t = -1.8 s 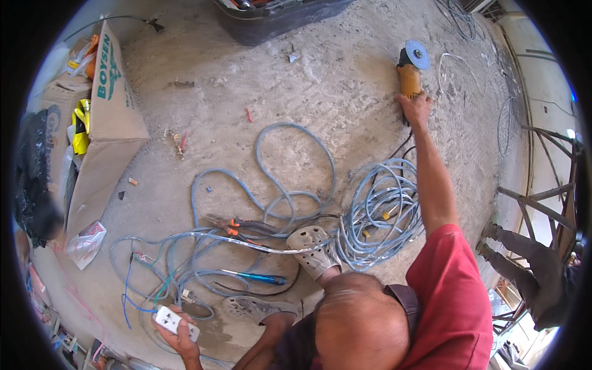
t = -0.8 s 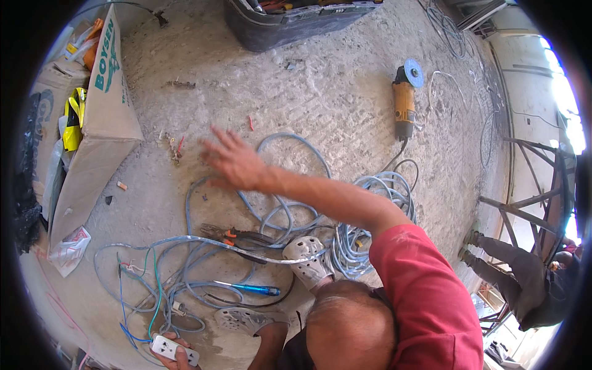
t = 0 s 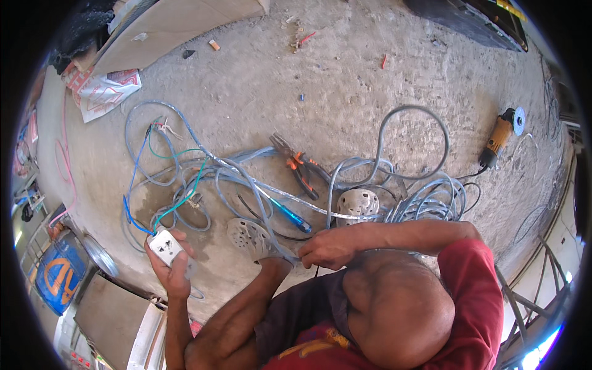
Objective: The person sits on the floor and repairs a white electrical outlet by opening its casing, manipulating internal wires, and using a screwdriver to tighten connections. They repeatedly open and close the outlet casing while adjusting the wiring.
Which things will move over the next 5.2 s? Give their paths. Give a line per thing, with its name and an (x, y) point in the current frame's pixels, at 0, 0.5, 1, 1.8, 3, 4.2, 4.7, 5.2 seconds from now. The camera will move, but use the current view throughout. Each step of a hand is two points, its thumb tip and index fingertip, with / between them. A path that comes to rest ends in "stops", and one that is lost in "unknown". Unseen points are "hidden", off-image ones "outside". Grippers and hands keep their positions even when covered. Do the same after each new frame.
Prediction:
white electrical outlet: (167, 250) (172, 251) (172, 256) (171, 254) (142, 273) (115, 229) (128, 230) (128, 226)
long gray-blue cable: (236, 180) (229, 150) (223, 136) (147, 244) stops
left hand: (181, 252)/(162, 228) (187, 256)/(167, 232) (186, 260)/(165, 237) (185, 260)/(165, 239) (149, 293)/(128, 247) (151, 254)/(88, 214) (152, 260)/(102, 197) (143, 253)/(110, 199)
right hand: (322, 267)/(308, 265) (309, 106)/(305, 96) (302, 67)/(299, 54) (286, 154)/(294, 125) (208, 159)/(201, 162) (139, 244)/(133, 241) (143, 230)/(142, 221) (160, 215)/(155, 206)

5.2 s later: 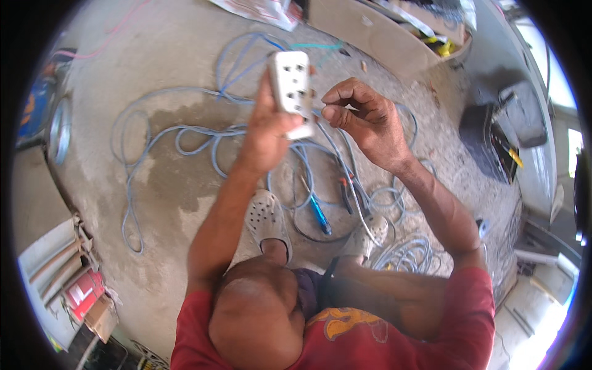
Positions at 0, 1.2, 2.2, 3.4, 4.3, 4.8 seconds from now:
white electrical outlet: (292, 92) (291, 99) (293, 97) (301, 99) (303, 100) (317, 102)
blue-handled screwdriver: (316, 209) (380, 150) (375, 157) (386, 152) (394, 148) (396, 139)
left hand: (294, 123)/(283, 59) (298, 130)/(276, 57) (299, 132)/(277, 61) (309, 128)/(282, 69) (316, 129)/(286, 70) (323, 132)/(296, 74)
right hand: (327, 118)/(327, 110) (408, 179)/(403, 149) (406, 185)/(399, 156) (405, 189)/(430, 148) (414, 177)/(456, 133) (429, 165)/(460, 120)

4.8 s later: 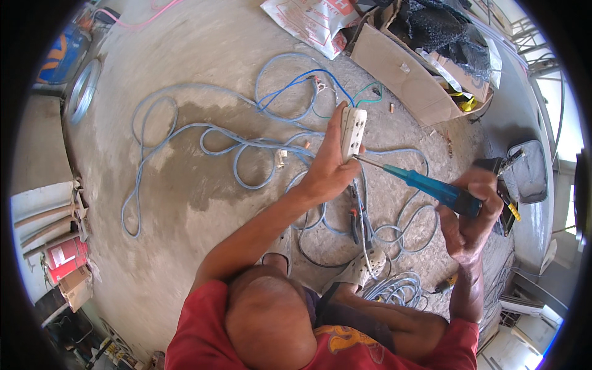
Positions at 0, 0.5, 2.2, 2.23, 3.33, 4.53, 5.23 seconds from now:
white electrical outlet: (353, 135) (356, 134) (343, 139) (341, 139) (339, 140) (342, 162) (337, 163)
blue-handled screwdriver: (421, 181) (422, 174) (414, 190) (413, 189) (407, 188) (391, 196) (389, 200)
left hand: (353, 163)/(341, 105) (352, 159)/(345, 102) (348, 166)/(332, 109) (347, 167)/(332, 109) (343, 171)/(333, 113) (333, 144)/(351, 138) (344, 173)/(343, 140)
right hand: (443, 207)/(474, 173) (447, 197)/(474, 166) (430, 224)/(456, 189) (429, 223)/(455, 191) (421, 218)/(442, 196) (419, 220)/(424, 204) (411, 226)/(418, 205)

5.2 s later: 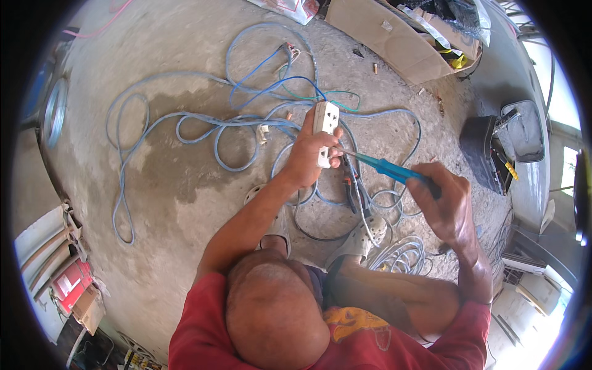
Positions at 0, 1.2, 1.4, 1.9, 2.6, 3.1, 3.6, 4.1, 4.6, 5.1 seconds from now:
white electrical outlet: (326, 131) (328, 142) (331, 141) (326, 141) (327, 137) (323, 135) (320, 143) (318, 144) (316, 145) (316, 154)
blue-handled screwdriver: (388, 168) (393, 167) (395, 167) (398, 165) (393, 166) (386, 167) (372, 182) (372, 183) (360, 184) (359, 189)
left hand: (335, 142)/(329, 106) (331, 136)/(333, 116) (332, 135)/(335, 116) (326, 132)/(333, 115) (323, 125)/(332, 112) (328, 131)/(330, 115) (326, 147)/(319, 113) (328, 151)/(317, 115) (325, 156)/(316, 117) (325, 166)/(318, 129)
right hand: (414, 195)/(421, 172) (410, 188)/(426, 161) (409, 191)/(426, 163) (422, 182)/(436, 164) (415, 186)/(433, 168) (402, 197)/(415, 173) (395, 201)/(406, 190) (387, 199)/(390, 190) (373, 201)/(375, 183) (375, 203)/(372, 190)

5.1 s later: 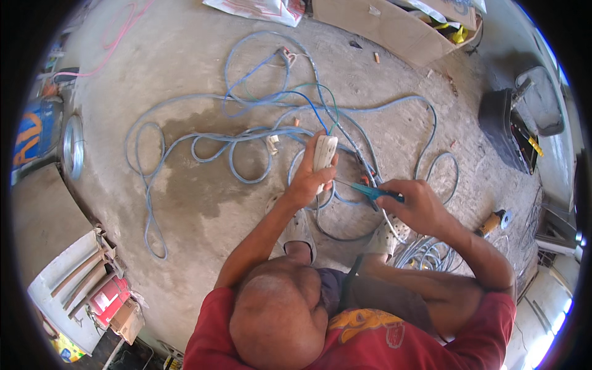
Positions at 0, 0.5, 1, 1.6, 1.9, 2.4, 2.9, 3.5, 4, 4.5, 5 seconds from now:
white electrical outlet: (325, 160) (317, 160) (319, 151) (314, 151) (315, 157) (311, 167) (316, 170) (317, 170) (315, 174) (317, 165) (316, 168)
blue-handled screwdriver: (369, 191) (359, 191) (374, 186) (372, 165) (370, 167) (365, 177) (364, 180) (366, 183) (361, 189) (362, 177) (364, 177)
left hand: (333, 171)/(324, 133) (329, 162)/(322, 136) (325, 150)/(321, 118) (296, 127)/(324, 117) (304, 130)/(325, 125) (313, 135)/(321, 142) (322, 138)/(328, 146) (325, 141)/(328, 153) (325, 146)/(324, 157) (327, 142)/(322, 147) (331, 143)/(323, 146)
right hand: (387, 204)/(384, 191) (383, 207)/(377, 189) (394, 198)/(390, 185) (397, 187)/(393, 164) (400, 191)/(392, 167) (399, 204)/(388, 175) (396, 208)/(387, 180) (396, 212)/(386, 195) (383, 215)/(376, 197) (378, 197)/(379, 185) (390, 194)/(384, 177)

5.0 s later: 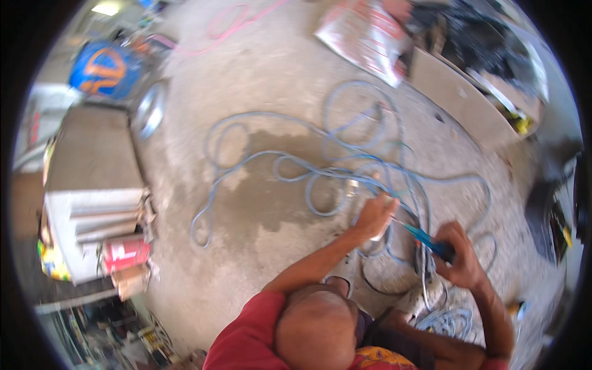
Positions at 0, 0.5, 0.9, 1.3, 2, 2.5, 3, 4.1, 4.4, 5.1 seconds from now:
white electrical outlet: (382, 220) (387, 220) (383, 220) (384, 223) (388, 207) (395, 213) (389, 217) (386, 226) (392, 233) (393, 226)
blue-handled screwdriver: (423, 237) (428, 232) (425, 248) (414, 239) (422, 250) (420, 246) (424, 236) (423, 247) (427, 244) (428, 251)
left hand: (402, 202)/(393, 202) (401, 200)/(395, 202) (398, 212)/(390, 209) (397, 207)/(392, 206) (399, 208)/(392, 195) (403, 210)/(394, 196) (394, 193)/(403, 196) (392, 204)/(398, 207) (400, 211)/(405, 211) (395, 204)/(402, 206)
right hand: (438, 256)/(438, 241) (441, 242)/(446, 236) (436, 254)/(435, 255) (441, 259)/(435, 244) (425, 262)/(431, 252) (428, 256)/(427, 255) (441, 262)/(438, 245) (436, 255)/(432, 252) (438, 259)/(443, 243) (435, 263)/(432, 255)

